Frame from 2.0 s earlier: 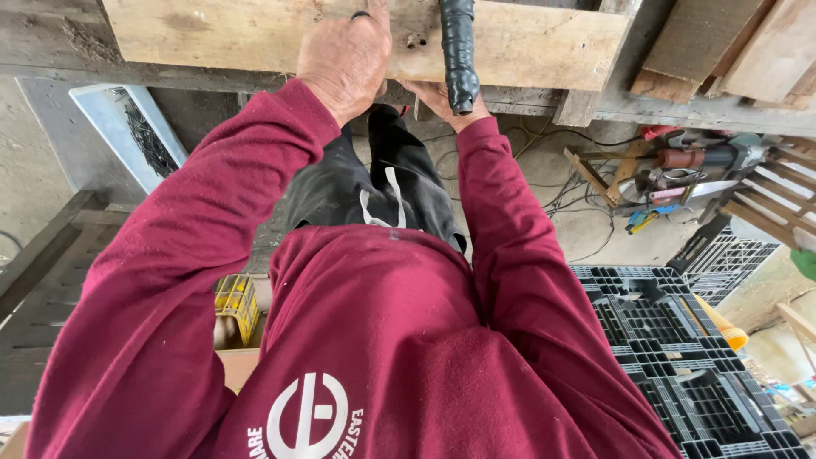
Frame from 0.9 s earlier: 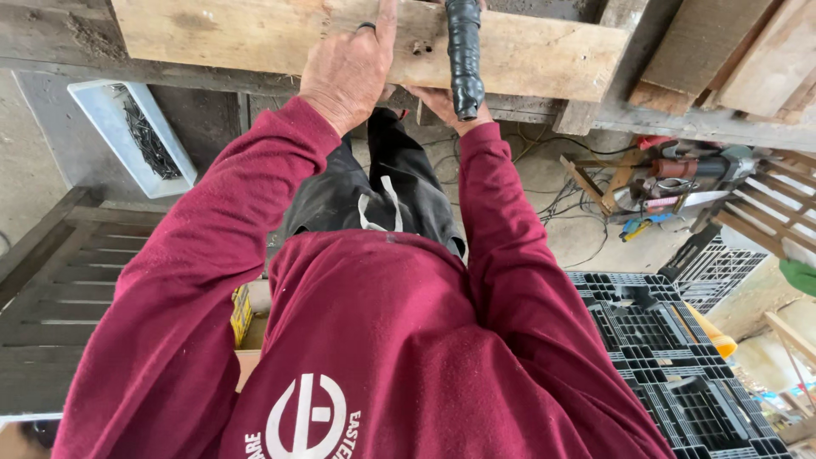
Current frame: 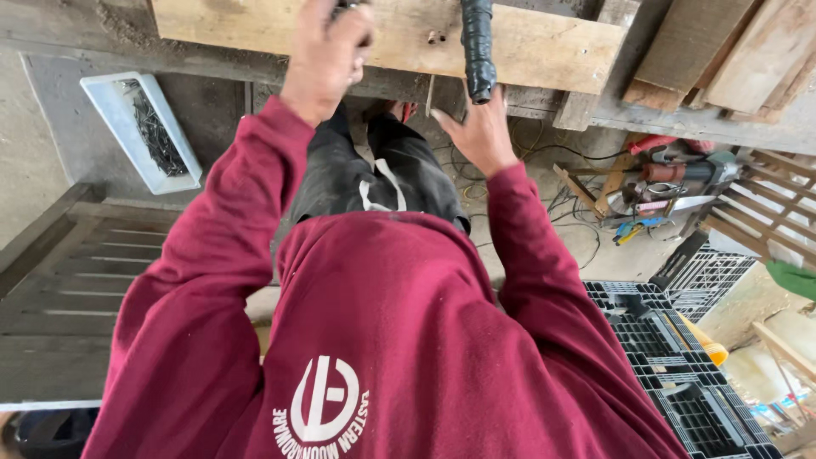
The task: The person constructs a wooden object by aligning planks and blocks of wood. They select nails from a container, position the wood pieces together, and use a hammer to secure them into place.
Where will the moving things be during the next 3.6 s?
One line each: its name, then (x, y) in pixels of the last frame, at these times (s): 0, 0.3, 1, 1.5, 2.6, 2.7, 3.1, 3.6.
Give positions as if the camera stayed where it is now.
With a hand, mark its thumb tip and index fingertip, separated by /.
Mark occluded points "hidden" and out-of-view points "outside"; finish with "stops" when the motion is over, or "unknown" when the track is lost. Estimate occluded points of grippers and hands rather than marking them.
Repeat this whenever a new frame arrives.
claw hammer with black taped handle: (477, 23) (477, 23) (551, 42) (468, 135) (461, 145) (462, 142) (472, 151) (473, 144)
bunch of dark nails: (351, 6) (342, 121) (375, 137) (368, 81) (422, 54) (422, 53) (421, 59) (421, 60)
left hand: (368, 20)/(365, 4) (331, 91)/(342, 82) (374, 115)/(383, 114) (385, 48)/(382, 53) (439, 55)/(444, 42) (439, 57)/(444, 45) (439, 62)/(441, 52) (436, 60)/(439, 51)
right hand: (440, 112)/(463, 83) (504, 57)/(521, 20) (509, 115)/(506, 77) (439, 192)/(442, 192) (436, 193)/(435, 197) (435, 192)/(436, 196) (439, 205)/(440, 202) (449, 204)/(444, 207)

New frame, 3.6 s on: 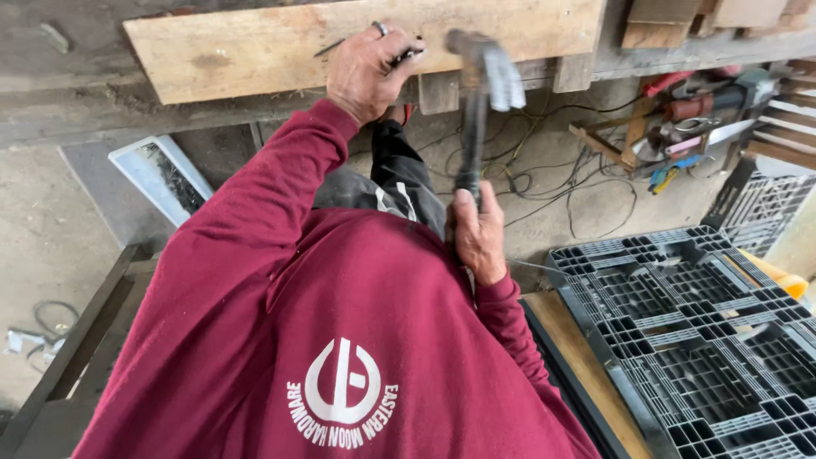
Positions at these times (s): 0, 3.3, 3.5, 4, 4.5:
claw hammer with black taped handle: (474, 125) (461, 125) (577, 187) (695, 320) (600, 242)
bunch of dark nails: (403, 56) hidden hidden outside outside
left hand: (418, 52)/(418, 42) outside outside outside outside
right hand: (462, 190)/(459, 193) (449, 183)/(452, 187) (489, 218)/(480, 203) (544, 274)/(522, 211) (501, 223)/(502, 184)

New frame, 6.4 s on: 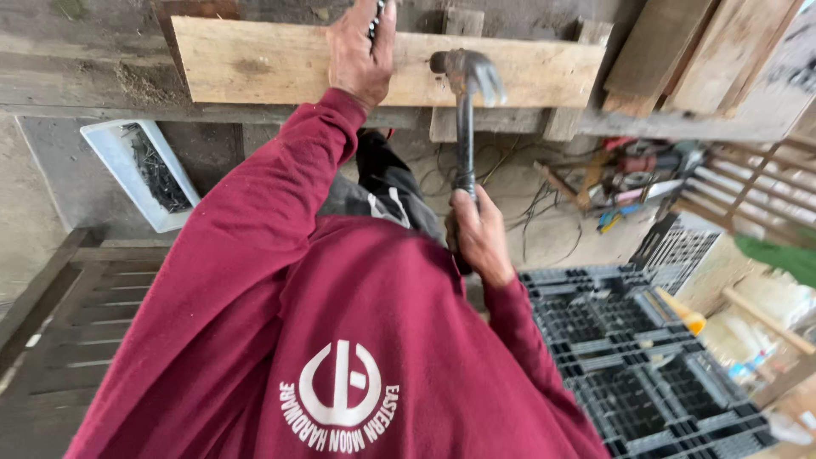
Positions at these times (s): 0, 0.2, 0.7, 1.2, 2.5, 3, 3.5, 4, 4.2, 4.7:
claw hammer with black taped handle: (465, 140) (686, 252) (723, 327) (478, 121) (348, 41) (363, 52) (360, 178) (414, 59) stops
bunch of dark nails: (376, 22) (377, 16) (373, 10) (364, 5) hidden (122, 69) (175, 89) (169, 76) (171, 73) (167, 86)
reddish-brown wooden block: (179, 18) (179, 18) (179, 18) (179, 18) (195, 32) (125, 42) hidden hidden hidden hidden
left hand: (388, 3)/(390, 9) (386, 2)/outside outside outside (216, 89)/outside (181, 98)/(106, 13) (203, 77)/(196, 67) (200, 71)/(190, 74) (199, 72)/(187, 85) (189, 73)/(186, 56)
right hand: (465, 188)/(459, 197) (568, 272)/(545, 227) (549, 232)/(535, 224) (455, 188)/(451, 190) (311, 119)/(327, 99) (312, 114)/(328, 101) (360, 223)/(378, 215) (445, 116)/(465, 89) (444, 107)/(458, 66) (274, 98)/(294, 60)

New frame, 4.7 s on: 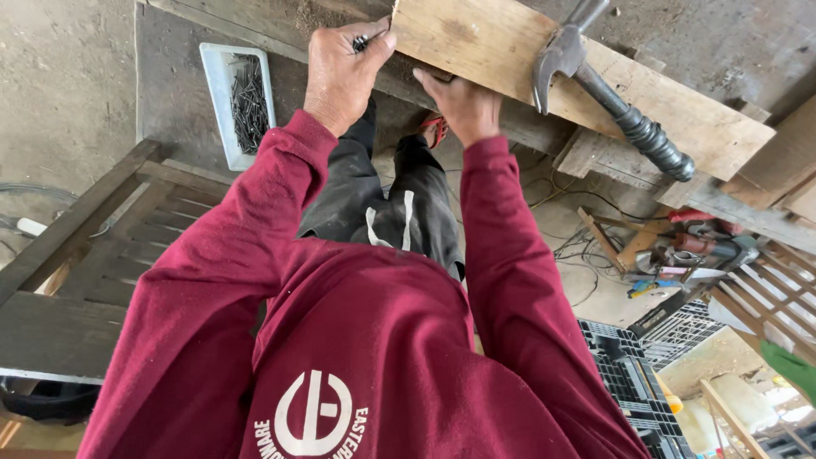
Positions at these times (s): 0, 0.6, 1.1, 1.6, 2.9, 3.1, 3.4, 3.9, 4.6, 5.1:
claw hammer with black taped handle: (602, 92) (602, 92) (602, 92) (602, 92) (602, 92) (597, 89) (598, 93) (595, 103) (498, 104) (496, 99)
bunch of dark nails: (362, 42) (368, 54) (354, 11) (383, 23) (334, 40) (343, 19) (358, 11) (396, 17) (433, 9) outside
left hand: (392, 37)/(391, 18) (396, 41)/(392, 19) (388, 19)/(377, 27) (402, 18)/(394, 21) (326, 14)/outside outside outside outside/(425, 3) (460, 2)/outside (461, 12)/(455, 4)
right hand: (419, 80)/(452, 50) (432, 66)/(428, 41) (437, 69)/(424, 53) (454, 68)/(431, 55) (581, 114)/(628, 81) (600, 135)/(636, 101) (617, 137)/(654, 108) (591, 162)/(606, 155) (464, 176)/(473, 171) (472, 174)/(485, 170)

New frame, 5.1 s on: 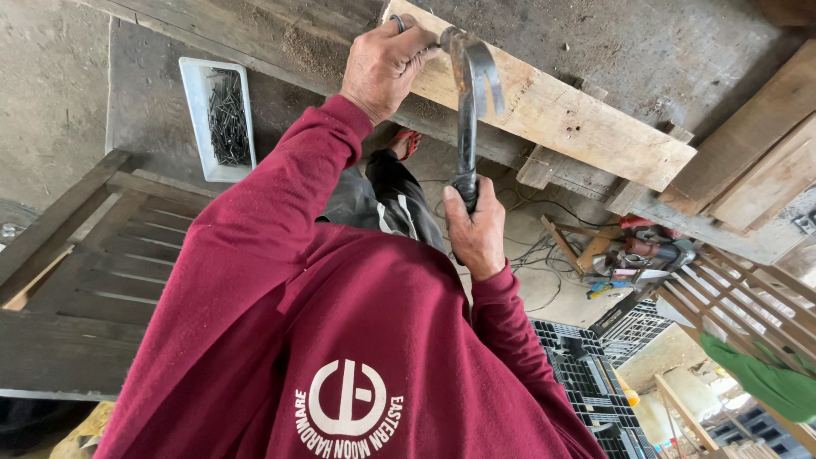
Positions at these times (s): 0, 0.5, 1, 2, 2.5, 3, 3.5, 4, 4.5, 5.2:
claw hammer with black taped handle: (468, 125) (499, 142) (481, 143) (477, 116) (478, 123) (455, 135) (450, 141) (447, 143) (449, 164) (534, 235)
bunch of dark nails: (407, 37) (401, 25) hidden hidden hidden (352, 74) (371, 49) (378, 71) (359, 60) (385, 0)
left hand: (437, 52)/(432, 44) (420, 27)/(420, 8) outside/(384, 2) outside outside (350, 45)/(354, 58) (399, 51)/(397, 32) (404, 71)/(408, 59) (388, 68)/(390, 42) (420, 3)/(415, 9)
right hand: (449, 191)/(459, 187) (465, 199)/(469, 205) (478, 182)/(479, 187) (468, 168)/(468, 175) (459, 171)/(459, 181) (439, 180)/(440, 187) (429, 187)/(432, 197) (428, 195)/(430, 205) (430, 213)/(437, 221) (428, 220)/(440, 211)

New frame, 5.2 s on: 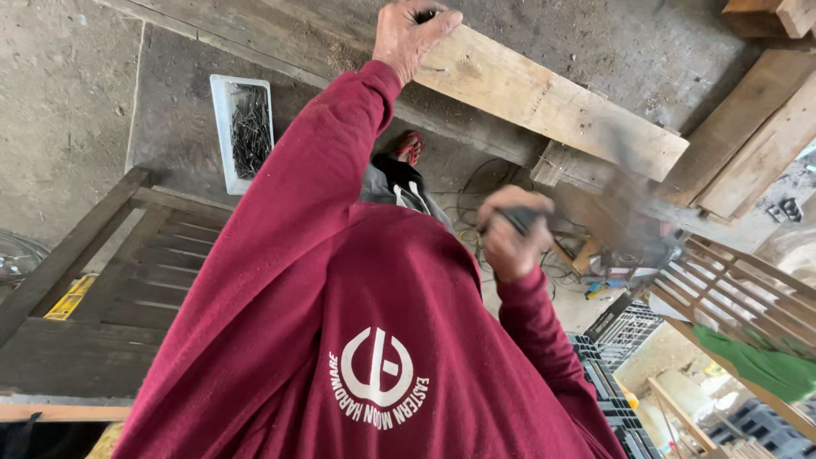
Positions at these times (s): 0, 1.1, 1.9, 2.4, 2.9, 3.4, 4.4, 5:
claw hammer with black taped handle: (580, 207) (503, 137) (475, 149) (509, 162) (600, 162) (642, 84) (743, 50) (743, 50)
long pale wooden plank: (542, 99) (542, 99) (542, 99) (560, 114) (534, 135) (534, 101) outside outside
bunch of dark nails: (425, 17) (429, 17) (414, 16) (519, 42) hidden hidden hidden hidden
reddish-brown wooden block: hidden hidden hidden hidden hidden hidden (729, 25) outside
dark grey wooden block: hidden hidden hidden hidden hidden (555, 57) outside outside
pale weathered wooden block: hidden hidden hidden hidden (664, 133) outside hidden hidden
left hand: (458, 18)/(449, 24) (459, 19)/(447, 27) (447, 16)/(433, 33) (551, 55)/(517, 53) (527, 119)/(501, 95) (541, 130)/(506, 121) outside outside
right hand: (484, 200)/(490, 194) (489, 182)/(492, 189) (472, 193)/(484, 198) (501, 202)/(503, 210) (584, 196)/(583, 202) (635, 123)/(641, 126) (715, 47)/(756, 16) outside

